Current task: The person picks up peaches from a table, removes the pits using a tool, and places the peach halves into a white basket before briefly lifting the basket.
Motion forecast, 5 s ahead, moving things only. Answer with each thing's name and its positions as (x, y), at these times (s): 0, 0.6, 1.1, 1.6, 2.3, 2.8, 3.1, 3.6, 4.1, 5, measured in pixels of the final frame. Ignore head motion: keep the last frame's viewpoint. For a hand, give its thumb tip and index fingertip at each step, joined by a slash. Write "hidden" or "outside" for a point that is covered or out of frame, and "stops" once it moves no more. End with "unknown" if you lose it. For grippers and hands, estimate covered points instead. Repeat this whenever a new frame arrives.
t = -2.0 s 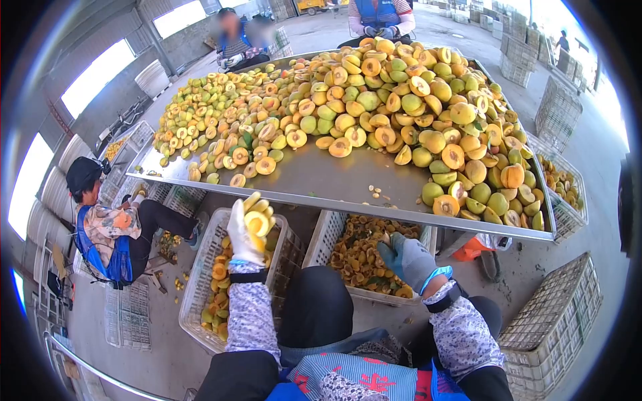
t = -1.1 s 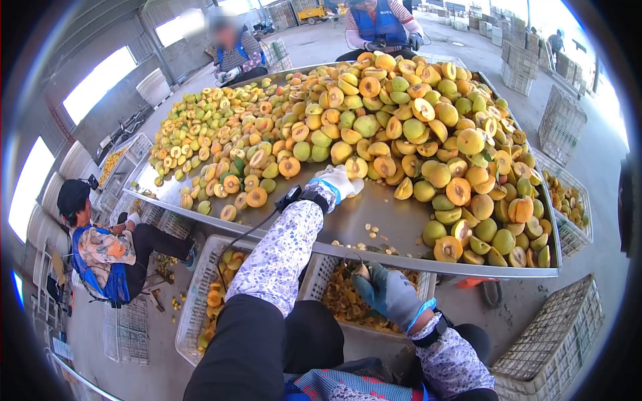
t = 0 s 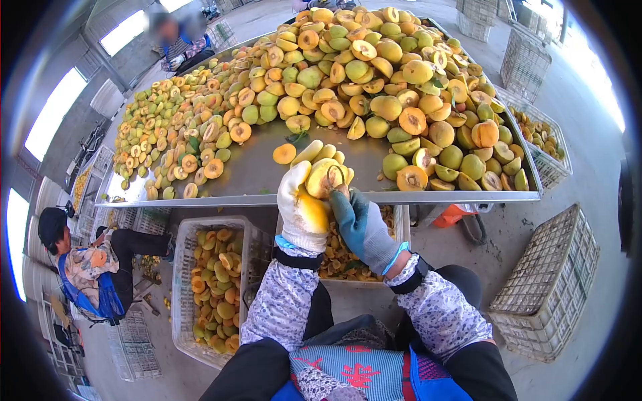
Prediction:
metal loop pitting tool: (339, 184) (327, 202) (320, 215) (326, 215) (313, 226) (345, 225) (329, 220) (331, 196) (318, 210) hidden
yellow peach half: (326, 178) (321, 190) (323, 203) (333, 206) (307, 212) (223, 211) hidden hidden hidden hidden
orange-yellow peach half: (285, 153) (285, 153) (285, 153) (285, 153) (285, 153) (285, 153) (285, 153) (320, 188) (309, 201) hidden
left hand: (297, 159)/(318, 144) (300, 160)/(323, 164) (327, 169)/(343, 196) (325, 166)/(346, 193) (280, 177)/(306, 183) (206, 186)/(215, 186) (273, 148)/(250, 141) (311, 159)/(327, 164) (285, 164)/(316, 178) (375, 390)/(399, 373)
right hand: (333, 195)/(333, 205) (318, 211)/(312, 223) (324, 219)/(331, 253) (331, 221)/(338, 254) (312, 235)/(314, 247) (342, 234)/(352, 233) (328, 229)/(338, 227) (326, 208)/(330, 210) (319, 218)/(327, 244) (348, 251)/(363, 250)

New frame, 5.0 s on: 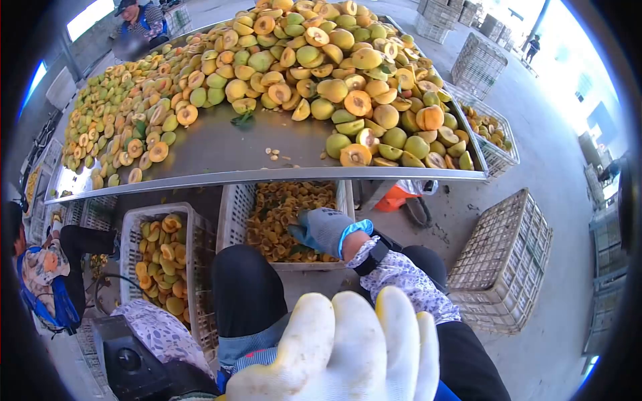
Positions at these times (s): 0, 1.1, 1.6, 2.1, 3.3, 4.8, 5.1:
metal loop pitting tool: hidden hidden (281, 218) (291, 160) (286, 168) (288, 171) (286, 160)
yellow peach half: hidden hidden hidden (249, 108) (275, 156) (279, 151) (281, 144)
left hand: (345, 359)/(367, 334) (385, 83)/(376, 70) (300, 124)/(298, 104) (249, 97)/(254, 78) (257, 128)/(281, 118) (263, 119)/(289, 119) (263, 122)/(284, 112)
right hand: (293, 229)/(308, 228) (297, 219)/(305, 221) (283, 226)/(292, 224) (284, 177)/(286, 174) (279, 178)/(286, 189) (281, 177)/(281, 193) (286, 167)/(279, 199)

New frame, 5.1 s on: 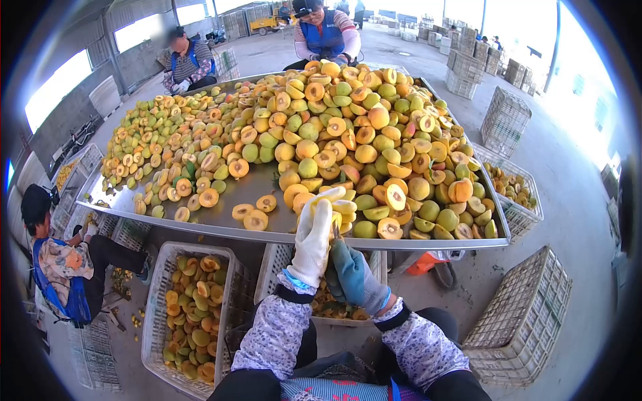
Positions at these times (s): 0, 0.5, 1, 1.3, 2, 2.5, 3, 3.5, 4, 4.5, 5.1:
metal loop pitting tool: (336, 233) (333, 232) (330, 234) (336, 244) (334, 256) (312, 256) (328, 266) (338, 288) (329, 313) (314, 347) (325, 327)
yellow peach half: (335, 221) (329, 220) (326, 223) (334, 231) (338, 246) (303, 238) hidden hidden hidden hidden hidden
left hand: (322, 201)/(338, 191) (308, 197)/(336, 192) (306, 205)/(328, 193) (321, 202)/(346, 214) (348, 220)/(353, 246) (279, 206)/(308, 215) (184, 249)/(179, 248) (251, 325)/(249, 324) (230, 300)/(232, 293) (234, 312)/(224, 300) (243, 319)/(244, 310)
right hand: (336, 239)/(327, 265) (329, 241)/(323, 246) (327, 243)/(328, 244) (330, 251)/(325, 252) (335, 259)/(330, 293) (318, 264)/(319, 289) (323, 273)/(332, 274) (335, 296)/(340, 293) (330, 319)/(338, 314) (320, 351)/(319, 347) (316, 330)/(317, 324)

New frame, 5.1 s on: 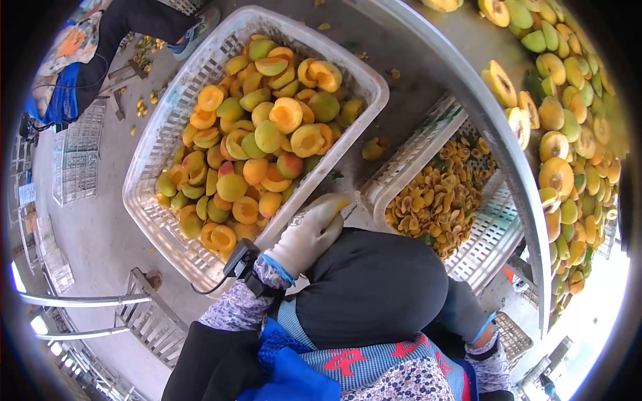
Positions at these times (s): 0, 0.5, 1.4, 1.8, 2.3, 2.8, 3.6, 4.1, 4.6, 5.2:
metal loop pitting tool: (420, 283) (469, 293) (485, 305) (496, 312) (524, 339) (556, 284) (564, 270) (554, 274) (566, 299) (500, 278)
greenish-yellow peach half: (374, 148) (374, 148) (367, 198) (360, 241) hidden hidden hidden hidden hidden hidden
orange-yellow peach half: (500, 84) (500, 84) (500, 84) (500, 84) (500, 84) (564, 80) (575, 259) (569, 272) (568, 283) (552, 197)
left hand: (340, 220)/(348, 203) (346, 199)/(347, 180) (363, 174)/(355, 161) (368, 253)/(362, 220) (557, 129)/(554, 63) (577, 120)/(566, 91) (604, 249)/(603, 233) (609, 253)/(584, 263) (607, 266)/(586, 275) (607, 161)/(584, 180)
right hand: (427, 302)/(430, 293) (462, 300)/(466, 295) (480, 317)/(485, 308) (490, 318)/(496, 312) (510, 353)/(512, 340) (551, 293)/(542, 282) (559, 286)/(549, 271) (554, 291)/(521, 288) (562, 305)/(526, 334) (500, 288)/(486, 285)

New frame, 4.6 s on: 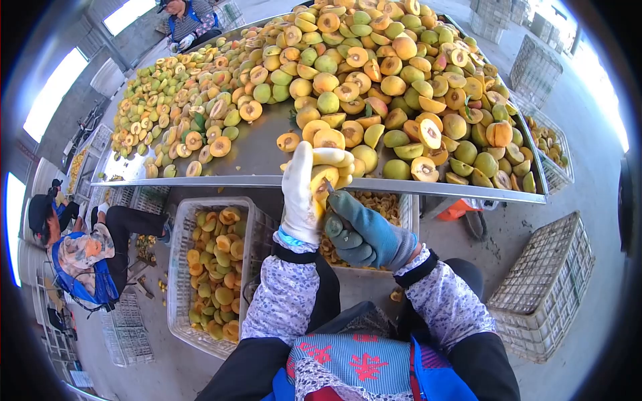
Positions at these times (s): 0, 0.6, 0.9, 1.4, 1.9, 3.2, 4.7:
metal loop pitting tool: (330, 188) (344, 228) (344, 217) (344, 194) (344, 180) (340, 218) (342, 191)
orange-yellow peach half: (323, 182) (246, 188) hidden hidden hidden hidden hidden
orange-yellow peach half: (288, 141) (288, 141) (288, 141) (283, 127) (333, 168) hidden hidden
yellow peach half: (290, 165) (290, 165) (290, 165) (290, 165) (290, 165) (290, 165) (331, 179)
left hand: (299, 146)/(340, 157) (226, 159)/(249, 164) (246, 145)/(227, 142) (291, 121)/(293, 131) (308, 142)/(338, 138) (217, 182)/(211, 185) (320, 146)/(341, 142)
right hand: (335, 194)/(340, 235) (341, 232)/(352, 240) (326, 237)/(336, 231) (334, 207)/(335, 206) (343, 194)/(343, 192) (339, 230)/(348, 228) (336, 201)/(337, 202)

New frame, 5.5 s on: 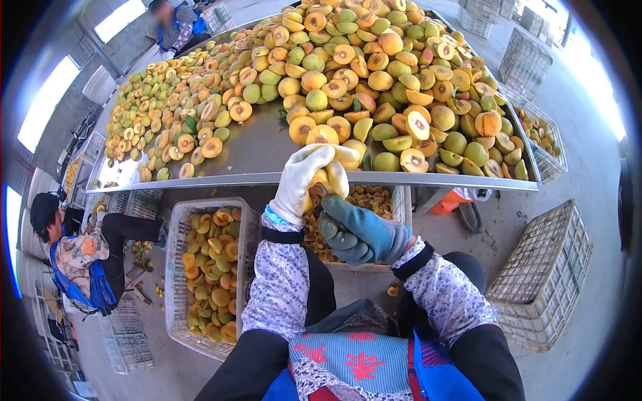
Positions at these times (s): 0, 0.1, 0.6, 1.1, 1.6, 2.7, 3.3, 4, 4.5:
metal loop pitting tool: (320, 192) (319, 192) (329, 207) (334, 212) (340, 206) (336, 175) (342, 180) (322, 213) (338, 207)
yellow peach half: hidden hidden hidden hidden (334, 131) (329, 164) (336, 164) (320, 190) hidden
left hand: (323, 145)/(349, 153) (320, 146)/(348, 153) (292, 140)/(313, 139) (235, 159)/(230, 154) (343, 133)/(325, 121) (294, 138)/(326, 130) (312, 144)/(336, 132) (301, 148)/(336, 168) (250, 151)/(240, 148)
right hand: (328, 198)/(338, 236) (328, 199)/(336, 237) (327, 219)/(328, 229) (332, 222)/(342, 219) (339, 217)/(347, 212) (331, 186)/(337, 188) (337, 186)/(330, 201) (335, 205)/(332, 240) (338, 215)/(348, 215)

